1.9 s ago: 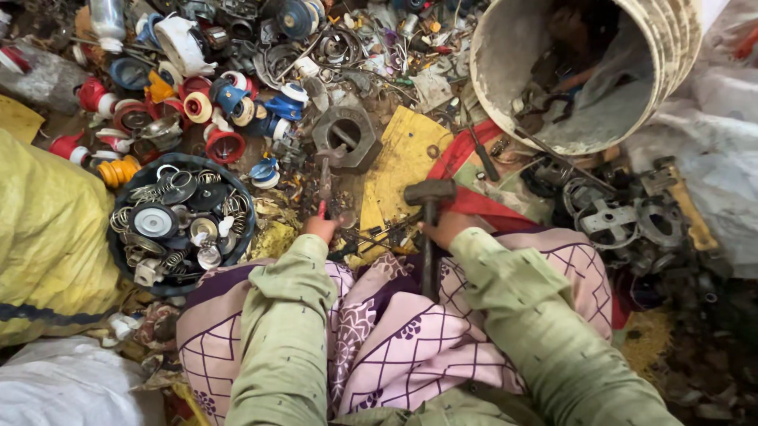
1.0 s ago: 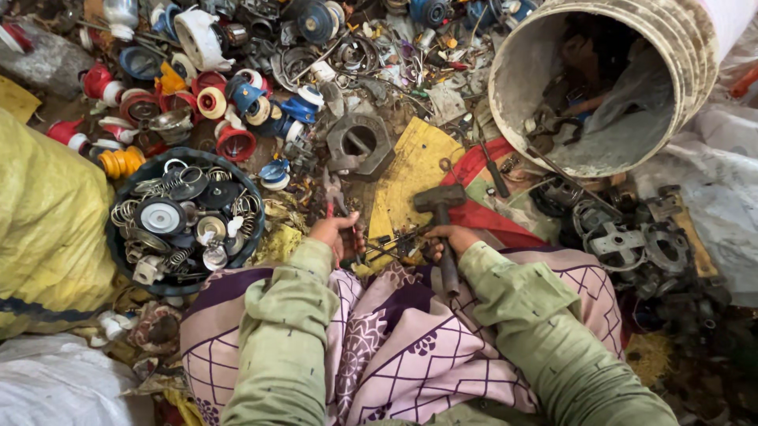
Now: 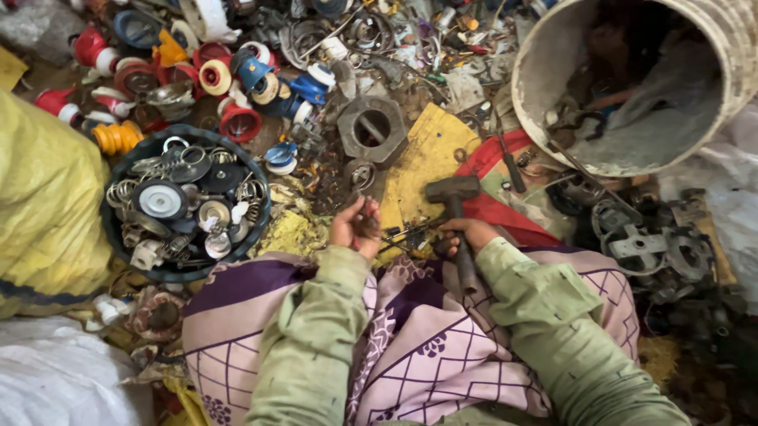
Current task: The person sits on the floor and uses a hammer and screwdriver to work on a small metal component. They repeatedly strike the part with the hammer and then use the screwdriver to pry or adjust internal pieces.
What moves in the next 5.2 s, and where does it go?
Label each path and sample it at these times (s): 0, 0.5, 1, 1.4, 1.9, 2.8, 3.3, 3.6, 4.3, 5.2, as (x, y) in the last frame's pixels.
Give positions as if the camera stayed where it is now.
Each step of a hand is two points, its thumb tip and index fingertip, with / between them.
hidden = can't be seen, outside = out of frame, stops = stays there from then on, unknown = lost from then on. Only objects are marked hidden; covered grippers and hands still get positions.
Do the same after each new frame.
small sledge hammer: (455, 211) (443, 184) (410, 163) (468, 162) (531, 154) (466, 197) (481, 186) (487, 186) (479, 190) (462, 197)
red-handled pliers: (364, 221) (377, 223) (375, 223) (358, 220) (357, 205) (362, 207) stops
round metal regulator housing: (360, 176) (360, 176) (360, 176) (360, 176) hidden hidden (377, 131) (401, 103) (400, 97) (357, 144)
left hand: (360, 194)/(365, 194) (379, 195)/(385, 202) (378, 193)/(385, 200) (368, 186)/(373, 195) (386, 206)/(382, 213) (363, 166)/(374, 148) (372, 132)/(360, 128) (407, 117)/(382, 104) (406, 127)/(388, 103) (365, 174)/(336, 136)
right hand: (435, 219)/(435, 224) (436, 225)/(450, 206) (409, 184)/(418, 151) (448, 192)/(455, 193) (504, 191)/(493, 191) (451, 193)/(458, 200) (469, 186)/(478, 198) (477, 187)/(487, 201) (469, 195)/(477, 206) (451, 201)/(456, 209)

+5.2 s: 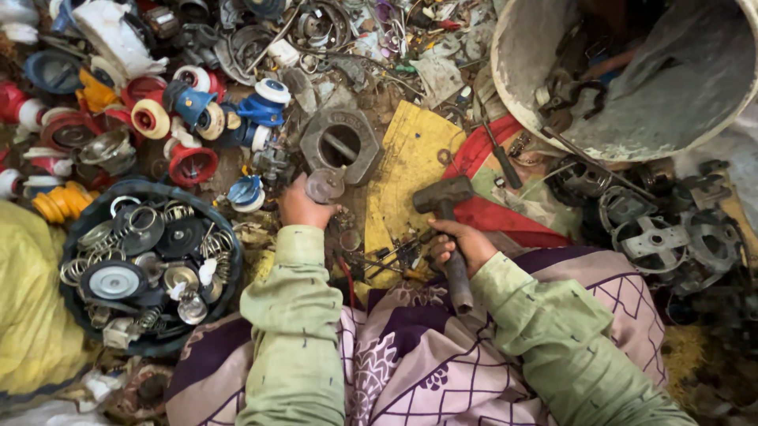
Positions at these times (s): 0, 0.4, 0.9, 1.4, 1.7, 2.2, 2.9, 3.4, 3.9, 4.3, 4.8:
small sledge hammer: (447, 215) (444, 214) (380, 156) (397, 149) (359, 168) (406, 137) (393, 142) (444, 86) (346, 148) (359, 172) (605, 6)
left hand: (342, 204)/(307, 169) (346, 189)/(307, 164) (352, 191)/(320, 170) (349, 198)/(318, 182) (351, 195)/(327, 179) (351, 194)/(319, 181) (352, 195)/(322, 182) (353, 192)/(325, 181) (358, 189)/(326, 176) (355, 183)/(335, 174) (360, 187)/(328, 176)
right hand: (435, 221)/(442, 228) (428, 231)/(437, 237) (382, 212)/(397, 201) (398, 188)/(410, 197) (370, 203)/(387, 192) (389, 193)/(399, 202) (376, 192)/(387, 182) (399, 186)/(399, 174) (363, 186)/(376, 197) (362, 191)/(386, 187) (480, 144)/(461, 151)

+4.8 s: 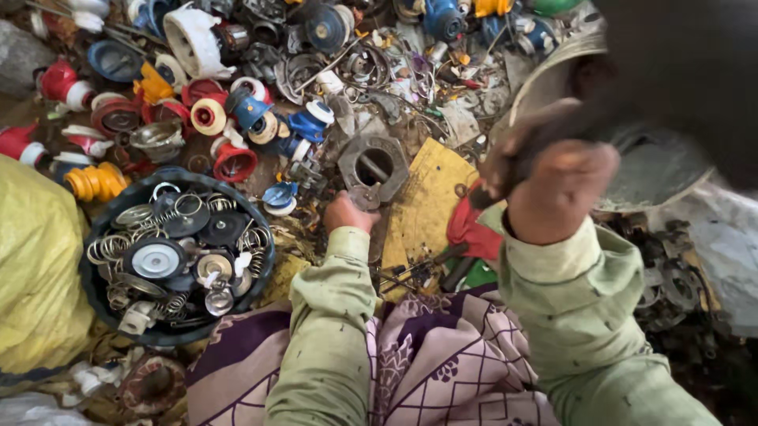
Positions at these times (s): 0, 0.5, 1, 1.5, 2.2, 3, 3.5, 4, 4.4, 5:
small sledge hammer: (657, 89) (413, 156) (380, 192) (624, 142) (666, 153) (451, 238) stops
round metal regulator housing: (365, 198) (365, 197) (364, 202) (365, 200) (361, 203) (387, 238) (400, 278) (412, 288) (410, 271) (411, 272)
left hand: (381, 211)/(352, 198) (381, 212)/(354, 199) (381, 205)/(362, 201) (383, 217)/(352, 206) (377, 217)/(346, 205) (404, 265)/(400, 217) (373, 280)/(425, 293) (392, 277)/(441, 297) (383, 249)/(444, 274) (383, 246)/(438, 304)
right hand: (547, 175)/(522, 180) (428, 197)/(437, 213) (392, 219)/(410, 230) (482, 198)/(471, 192) (559, 200)/(527, 190) (433, 237)/(441, 254) (429, 250)/(440, 265) (433, 250)/(439, 262) stops

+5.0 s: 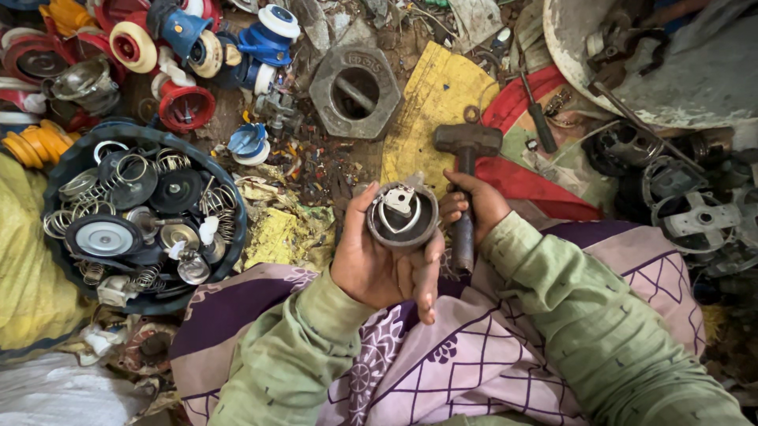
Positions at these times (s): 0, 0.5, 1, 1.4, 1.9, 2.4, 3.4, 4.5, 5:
round metal regulator housing: (403, 214) (405, 219) (424, 233) (423, 240) (422, 245) (414, 233) (419, 211) (405, 216) (385, 205)
left hand: (368, 182)/(436, 255) (370, 191)/(443, 232) (397, 207)/(460, 205) (395, 215)/(460, 214) (394, 230)/(459, 214) (385, 226)/(452, 215) (442, 253)/(406, 178) (387, 201)/(400, 183) (353, 173)/(406, 195)

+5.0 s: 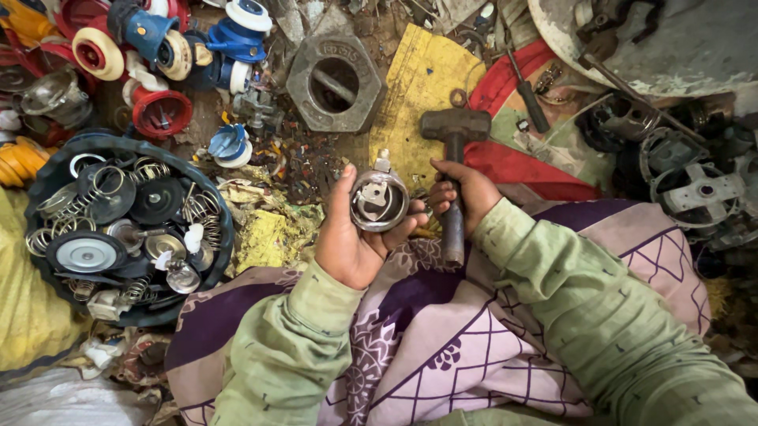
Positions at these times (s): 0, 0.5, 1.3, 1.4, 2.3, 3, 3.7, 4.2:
round metal regulator housing: (377, 200) (380, 196) (384, 195) (384, 196) (394, 201) (400, 206) (387, 213) (388, 207)
left hand: (341, 169)/(398, 187) (344, 172)/(407, 179) (352, 175)/(409, 179) (352, 175)/(409, 179) (361, 178)/(418, 173) (374, 196)/(415, 171) (410, 216)/(401, 169) (397, 215)/(397, 166)

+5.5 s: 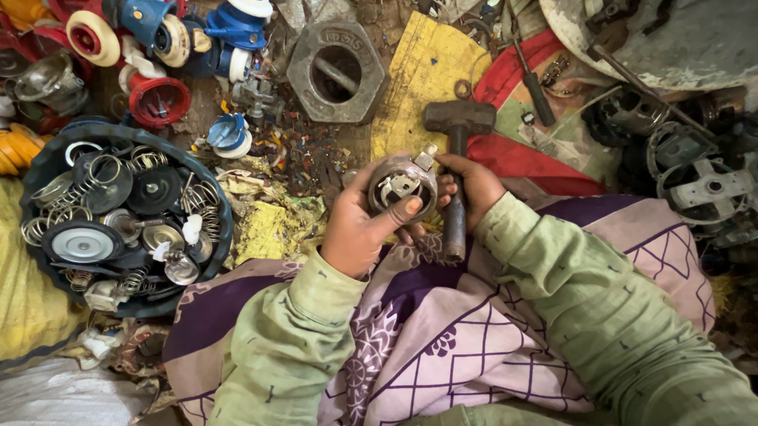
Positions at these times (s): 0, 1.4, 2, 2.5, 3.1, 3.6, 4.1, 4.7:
small sledge hammer: (458, 143) (465, 136) (445, 68) (384, 97) (387, 84) outside (423, 45) (393, 73)
round metal regulator housing: (403, 189) (342, 104) (349, 93) (348, 94) (348, 88) (353, 92) stops
left hand: (415, 204)/(407, 160) (372, 129)/(318, 85) (377, 113)/(331, 75) (380, 115)/(334, 73) (376, 109)/(334, 68) stops
right hand: (441, 156)/(449, 170) (450, 146)/(459, 160) (444, 157)/(463, 141) (396, 157)/(421, 144) (400, 121)/(422, 129) (616, 37)/(550, 50) (447, 109)/(447, 136) (412, 114)/(426, 144)

